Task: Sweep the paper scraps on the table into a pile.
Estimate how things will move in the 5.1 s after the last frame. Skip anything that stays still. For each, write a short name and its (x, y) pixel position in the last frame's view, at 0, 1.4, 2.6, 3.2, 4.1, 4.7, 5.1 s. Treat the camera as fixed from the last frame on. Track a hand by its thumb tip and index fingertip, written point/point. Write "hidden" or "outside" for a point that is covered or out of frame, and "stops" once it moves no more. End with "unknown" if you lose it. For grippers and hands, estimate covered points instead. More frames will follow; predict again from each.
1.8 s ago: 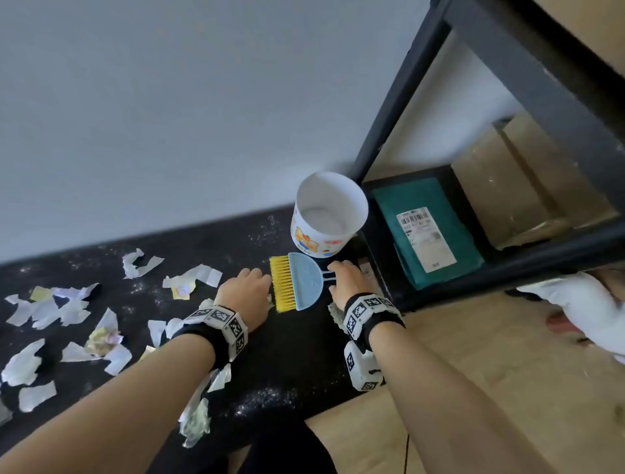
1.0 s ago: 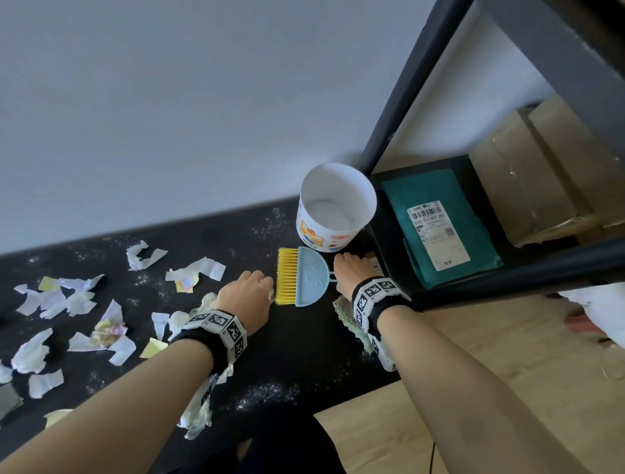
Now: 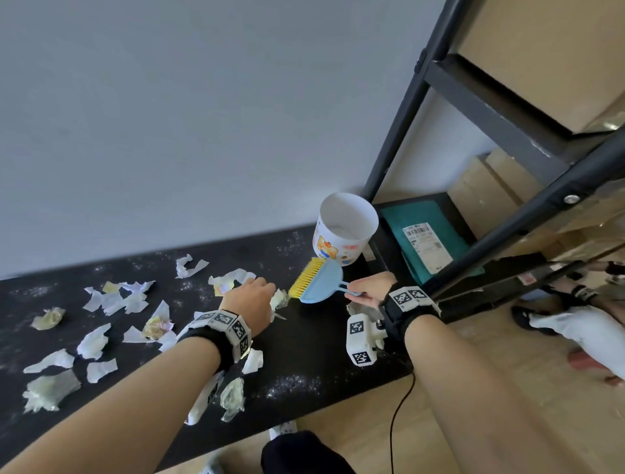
small blue brush with yellow bristles: (320, 281) (26, 319) (71, 326) outside outside (67, 363) (35, 451)
bunch of torn paper scraps: (142, 318) (142, 318) (163, 330) (175, 308) (161, 296) (158, 309) (161, 307)
left hand: (263, 297)/(271, 292) outside outside outside outside outside/(17, 442) outside
right hand: (348, 292)/(348, 289) (60, 301)/(60, 297) (102, 313)/(101, 311) (29, 361)/(17, 363) (23, 392)/(22, 385) (99, 340)/(100, 334) (68, 407)/(66, 404)

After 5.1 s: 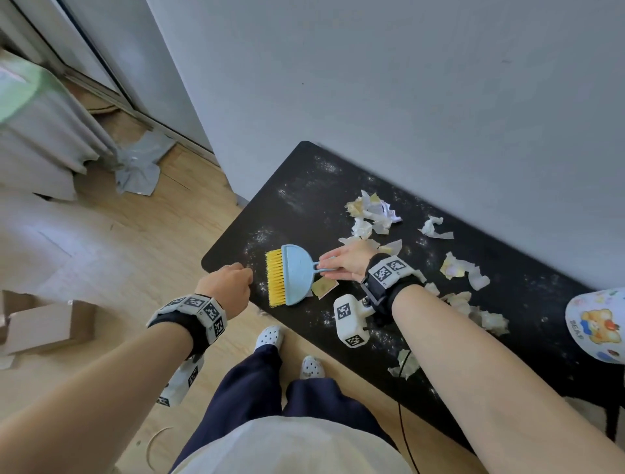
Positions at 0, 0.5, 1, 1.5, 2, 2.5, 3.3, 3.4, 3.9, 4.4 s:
small blue brush with yellow bristles: (292, 275) (352, 262) (371, 164) (371, 208) (445, 207) (412, 228) (462, 264) (490, 275) (490, 318) (509, 333)
bunch of torn paper scraps: (383, 239) (390, 241) (379, 234) (376, 245) (379, 249) (377, 249) (398, 258) (402, 259) (405, 263) (404, 265)
left hand: (247, 278)/(250, 280) (291, 275)/(291, 274) (316, 226)/(312, 228) (314, 228)/(309, 231) (336, 230)/(332, 232) (346, 243)/(342, 246) (388, 266)/(381, 266) (392, 269)/(385, 267) (397, 290)/(390, 286) (395, 300)/(388, 296)
right hand: (320, 266)/(320, 262) (386, 263)/(386, 259) (397, 171)/(393, 165) (388, 235)/(378, 228) (440, 248)/(442, 235) (397, 262)/(403, 240) (435, 297)/(447, 270) (454, 308)/(471, 280) (457, 336)/(467, 319) (495, 355)/(504, 341)

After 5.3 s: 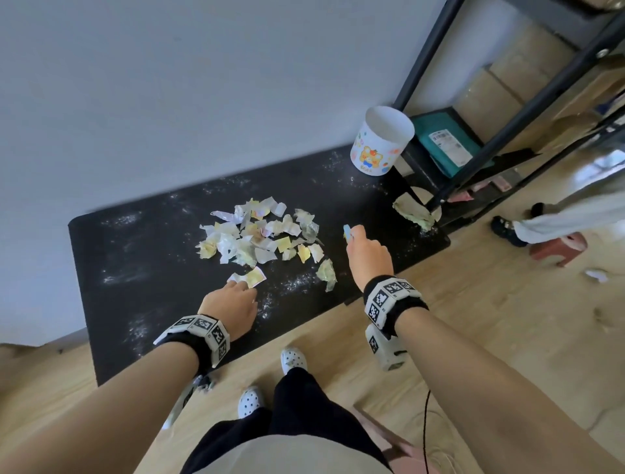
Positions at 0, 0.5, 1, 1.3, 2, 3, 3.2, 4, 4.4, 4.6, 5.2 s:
small blue brush with yellow bristles: (348, 234) (303, 250) (311, 275) (296, 275) (257, 299) (230, 274) (237, 257) (226, 229) (250, 223) (251, 218) (313, 218)
bunch of torn paper scraps: (259, 236) (255, 237) (257, 236) (254, 234) (259, 232) (255, 227) (258, 223) (268, 244) (274, 247) stops
crumpled pale green paper scrap: (326, 275) (298, 269) hidden hidden hidden hidden hidden hidden hidden hidden hidden
left hand: (256, 294)/(253, 295) (242, 309)/(239, 309) (242, 297)/(240, 297) (233, 293)/(231, 295) (216, 302)/(214, 303) (185, 304)/(183, 310) (187, 289)/(187, 294) (173, 288)/(174, 292) (183, 284)/(183, 287) (191, 274)/(192, 278) (244, 252)/(243, 255)
right hand: (349, 239)/(353, 233) (294, 259)/(302, 256) (302, 243)/(324, 246) (291, 248)/(302, 245) (261, 267)/(267, 265) (246, 247)/(247, 253) (256, 229)/(256, 233) (252, 210)/(250, 216) (277, 210)/(276, 214) (280, 204)/(278, 207) (340, 194)/(338, 198)

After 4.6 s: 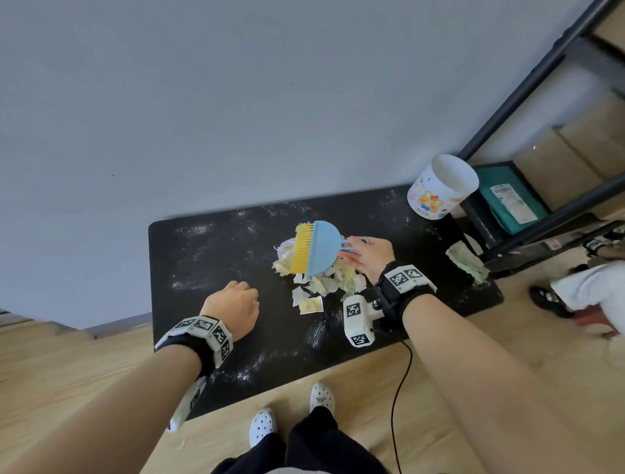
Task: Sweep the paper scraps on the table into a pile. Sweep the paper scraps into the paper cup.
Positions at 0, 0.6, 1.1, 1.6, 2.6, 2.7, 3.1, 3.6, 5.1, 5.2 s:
small blue brush with yellow bristles: (319, 248) (379, 257) (432, 232) (456, 230) (465, 242) (465, 244) (441, 250) (415, 248) (383, 258) (387, 263)
white cup with cartoon bear print: (441, 187) (441, 187) (441, 187) (441, 187) (445, 184) (445, 183) (402, 198) (347, 230) (331, 389) (331, 397)
bunch of torn paper scraps: (322, 274) (322, 274) (322, 274) (322, 274) (322, 274) (322, 274) (322, 274) (322, 274) (297, 275) (297, 276)
left hand: (258, 294)/(255, 297) (309, 280)/(304, 282) (386, 221)/(379, 227) (429, 184)/(421, 191) (436, 191)/(440, 184) (439, 187)/(438, 182) (377, 205)/(392, 198) (324, 235)/(334, 218) (321, 432)/(302, 414) (318, 441)/(298, 421)
right hand: (350, 239)/(347, 242) (409, 238)/(408, 242) (457, 213)/(456, 216) (472, 211)/(475, 215) (476, 223)/(480, 225) (476, 223)/(479, 226) (456, 226)/(458, 231) (432, 224)/(430, 235) (385, 233)/(383, 241) (386, 238)/(384, 246)

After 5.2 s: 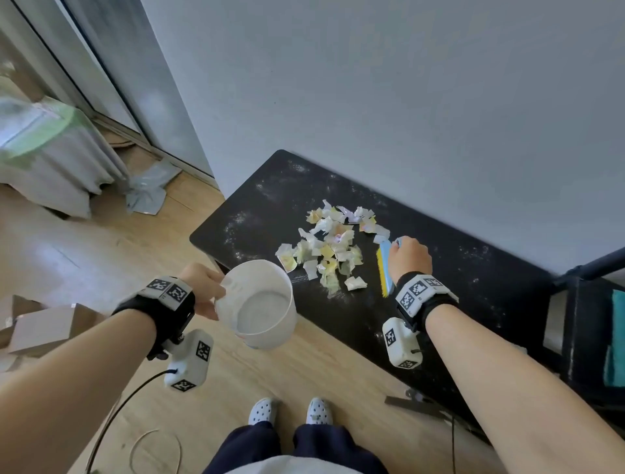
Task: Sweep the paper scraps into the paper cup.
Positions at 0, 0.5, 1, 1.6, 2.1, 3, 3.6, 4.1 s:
small blue brush with yellow bristles: (385, 266) (348, 272) (328, 278) (305, 287) (278, 295) (265, 263) (270, 269) (342, 268)
white cup with cartoon bear print: (257, 304) (227, 318) (246, 326) (265, 332) (272, 325) (254, 317) (257, 317) (261, 317)
bunch of torn paper scraps: (331, 244) (315, 243) (306, 239) (298, 239) (294, 238) (291, 235) (301, 231) (315, 232)
square yellow paper scrap: (287, 261) (287, 261) (287, 261) (287, 261) (287, 261) (278, 260) (270, 278) (265, 290)
left hand: (219, 299)/(225, 286) (195, 305)/(208, 300) (223, 316)/(230, 316) (246, 322)/(248, 325) (252, 315)/(259, 316) (234, 311)/(243, 308) (237, 310)/(247, 304) (242, 309)/(252, 305)
right hand: (398, 241)/(396, 252) (360, 248)/(362, 256) (336, 267)/(340, 268) (312, 287)/(316, 279) (288, 308)/(289, 300) (277, 277)/(279, 267) (278, 296)/(270, 282) (346, 294)/(347, 276)

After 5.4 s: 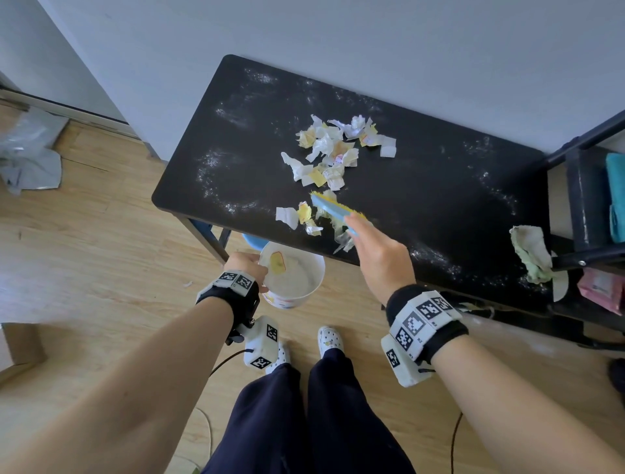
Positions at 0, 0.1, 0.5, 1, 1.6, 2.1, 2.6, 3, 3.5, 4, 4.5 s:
small blue brush with yellow bristles: (335, 207) (339, 200) (322, 203) (349, 192) (329, 201) (315, 207) (307, 232) (306, 233) (290, 243) (298, 252) (362, 206)
white cup with cartoon bear print: (291, 275) (291, 274) (289, 273) (287, 272) (284, 271) (283, 273) (279, 273) (279, 269) (272, 273) (279, 274) (295, 272)
left hand: (262, 272)/(266, 261) (263, 273)/(268, 263) (261, 271)/(262, 258) (260, 269)/(267, 268) (252, 270)/(263, 263) (254, 269)/(259, 259) (247, 270)/(257, 263) (246, 270)/(257, 261) (239, 274)/(252, 264) (249, 272)/(260, 261) (264, 268)/(271, 263)
right hand: (353, 236)/(347, 219) (362, 229)/(355, 211) (345, 226)/(338, 210) (375, 214)/(369, 198) (351, 225)/(344, 210) (339, 234)/(324, 219) (336, 258)/(315, 250) (335, 254)/(316, 251) (318, 269)/(300, 263) (327, 275)/(309, 271) (387, 228)/(379, 213)

